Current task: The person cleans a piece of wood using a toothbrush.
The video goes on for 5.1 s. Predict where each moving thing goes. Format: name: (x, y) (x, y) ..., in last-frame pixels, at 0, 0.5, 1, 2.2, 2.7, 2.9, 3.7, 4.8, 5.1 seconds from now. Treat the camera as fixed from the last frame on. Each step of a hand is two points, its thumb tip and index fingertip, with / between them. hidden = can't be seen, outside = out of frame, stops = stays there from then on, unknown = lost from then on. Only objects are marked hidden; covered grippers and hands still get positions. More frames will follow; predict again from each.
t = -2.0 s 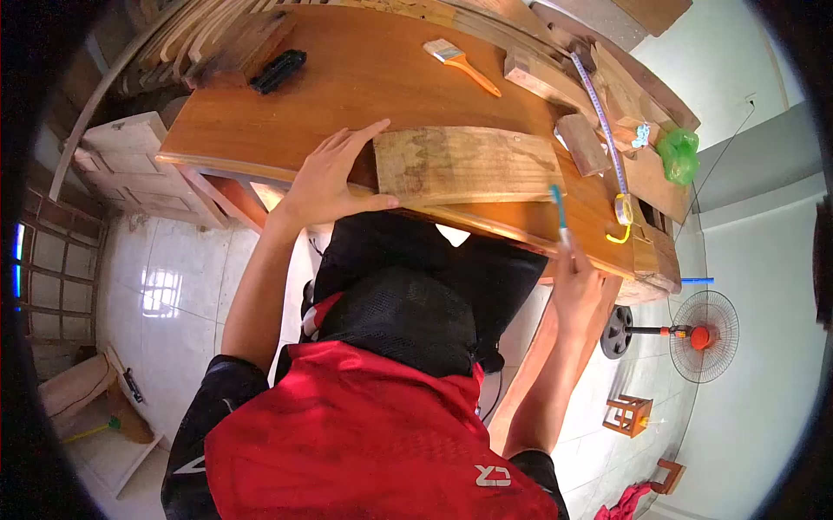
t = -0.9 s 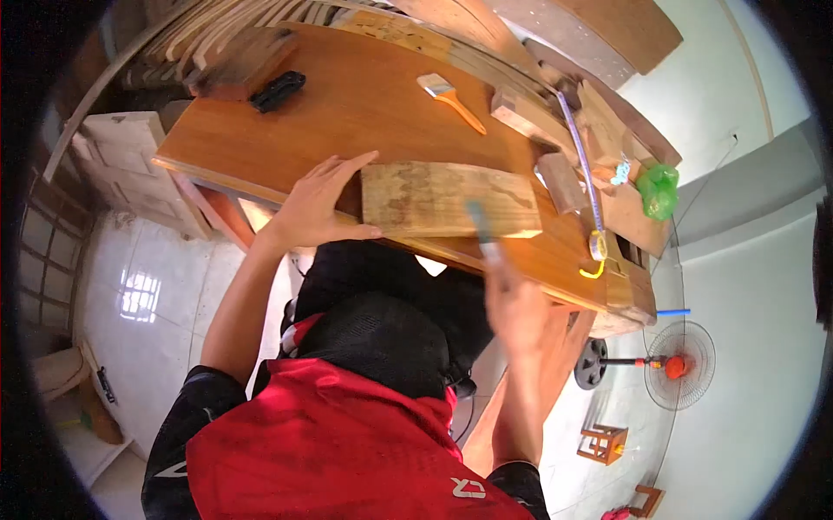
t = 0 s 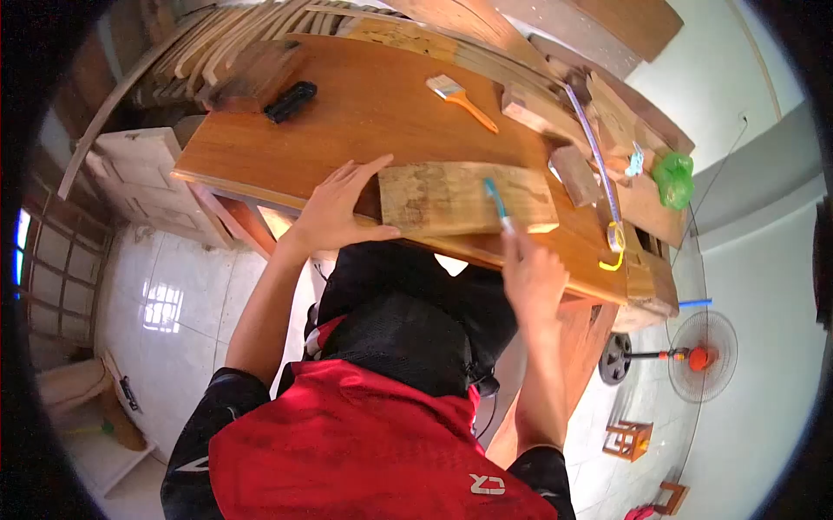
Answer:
teal and white toothbrush: (504, 217) (444, 211) (397, 214) (440, 188) (436, 220) (481, 185) (433, 219) (465, 191) (464, 164)
right hand: (504, 238)/(513, 231) (453, 231)/(460, 219) (417, 227)/(417, 212) (452, 208)/(451, 190) (448, 243)/(452, 219) (482, 210)/(487, 195) (448, 244)/(448, 224) (478, 206)/(483, 195) (481, 170)/(491, 167)

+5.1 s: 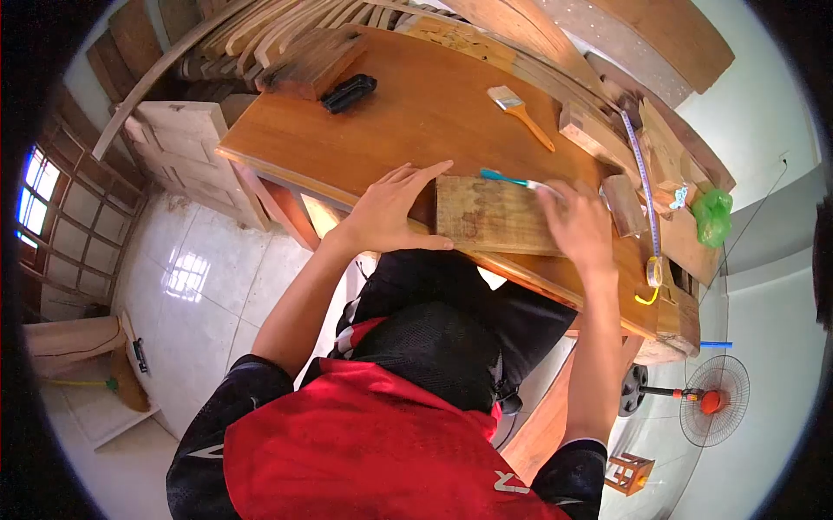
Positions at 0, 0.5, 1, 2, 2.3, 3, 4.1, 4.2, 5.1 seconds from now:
teal and white toothbrush: (523, 183) (490, 202) (480, 207) (538, 230) (533, 231) (562, 224) (490, 217) (473, 226) (493, 210)
right hand: (540, 192)/(549, 189) (517, 208)/(520, 197) (507, 208)/(510, 199) (547, 255)/(554, 239) (543, 252)/(549, 248) (576, 238)/(585, 255) (494, 241)/(499, 224) (488, 244)/(492, 229) (504, 230)/(506, 218)

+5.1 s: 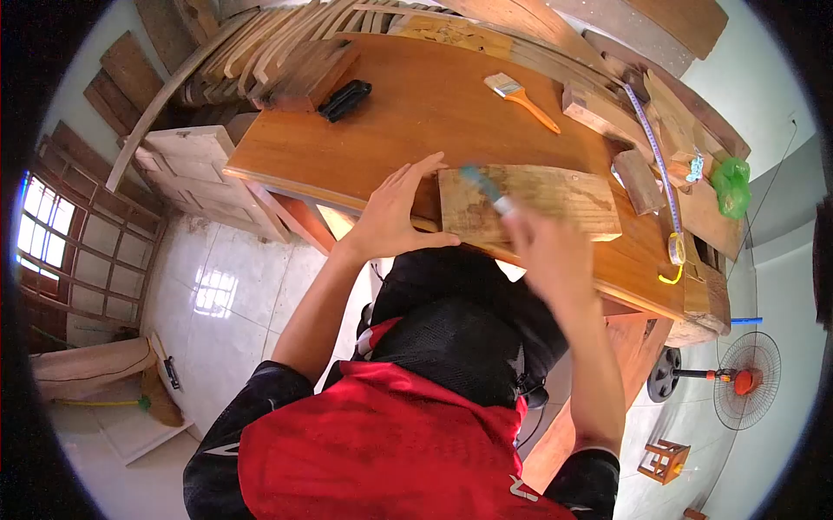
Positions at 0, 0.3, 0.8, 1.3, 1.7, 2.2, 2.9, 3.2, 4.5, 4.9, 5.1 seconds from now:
teal and white toothbrush: (497, 199) (489, 220) (503, 195) (478, 209) (525, 184) (522, 188) (497, 223) (494, 254) (612, 249) (542, 230) (559, 212)
right hand: (510, 218)/(513, 206) (504, 239)/(506, 225) (510, 218)/(516, 202) (502, 221)/(505, 209) (523, 214)/(525, 202) (529, 208)/(532, 195) (509, 250)/(509, 232) (517, 255)/(519, 229) (603, 275)/(607, 268) (551, 255)/(559, 242) (558, 233)/(567, 228)

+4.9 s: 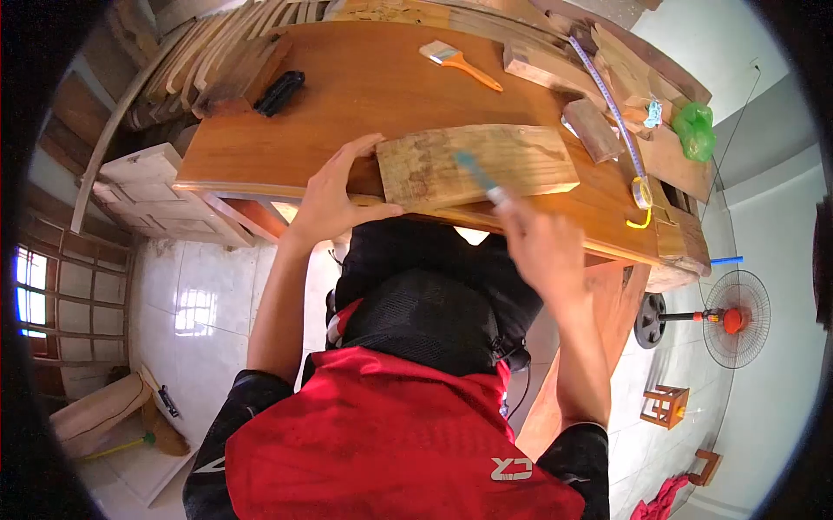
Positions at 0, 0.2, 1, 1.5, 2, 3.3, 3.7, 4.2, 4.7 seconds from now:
teal and white toothbrush: (491, 188) (506, 167) (570, 155) (564, 160) (531, 173) (550, 185) (561, 156) (458, 164) (415, 172)
right hand: (504, 212)/(511, 198) (508, 188)/(517, 183) (571, 171)/(579, 174) (565, 183)/(571, 177) (545, 186)/(547, 185) (561, 202)/(565, 200) (564, 164)/(571, 173) (475, 179)/(482, 175) (434, 185)/(441, 182)

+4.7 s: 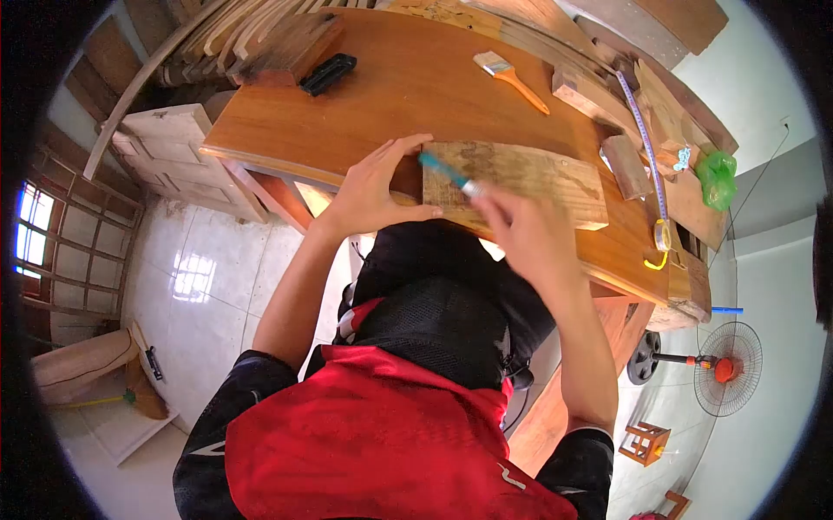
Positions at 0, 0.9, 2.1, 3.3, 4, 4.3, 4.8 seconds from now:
teal and white toothbrush: (462, 182) (513, 172) (518, 181) (497, 188) (524, 166) (495, 199) (511, 200)
left hand: (434, 214)/(427, 136) (438, 212)/(422, 124) (437, 213)/(424, 130) (435, 213)/(424, 129) (434, 213)/(424, 132) (400, 307)/(419, 150) outside/(592, 255)
right hand: (480, 199)/(485, 196) (520, 194)/(525, 189) (530, 199)/(534, 195) (512, 210)/(513, 202) (523, 188)/(528, 190) (508, 219)/(509, 210) (527, 223)/(529, 214)

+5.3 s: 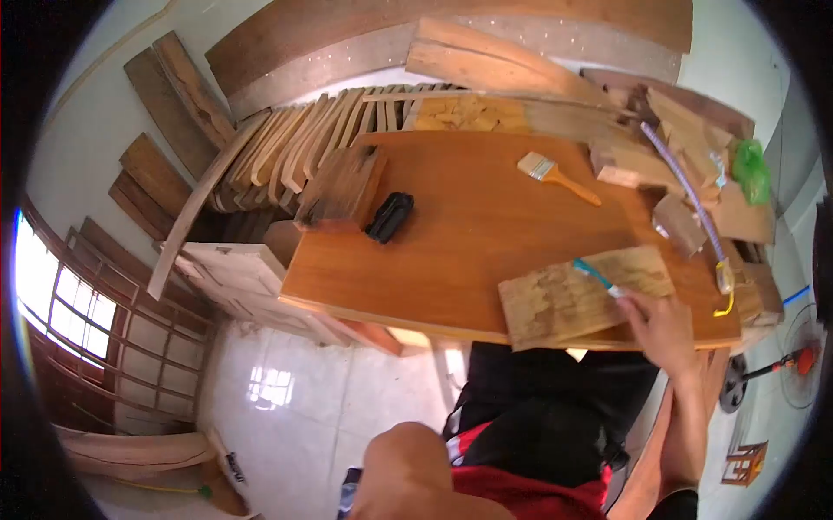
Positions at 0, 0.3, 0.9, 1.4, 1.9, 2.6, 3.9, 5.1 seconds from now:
teal and white toothbrush: (609, 286) (600, 293) (610, 288) (563, 328) (602, 283) (590, 304) (590, 288) (596, 306)
left hand: outside/(622, 519) outside outside outside outside (562, 512)/(555, 424) (529, 354)/(515, 276) (531, 353)/(514, 270)
right hand: (622, 303)/(621, 294) (615, 309)/(615, 298) (620, 305)/(622, 296) (593, 326)/(594, 316) (601, 315)/(604, 302) (595, 333)/(602, 316) (599, 308)/(607, 306) (598, 333)/(597, 318)

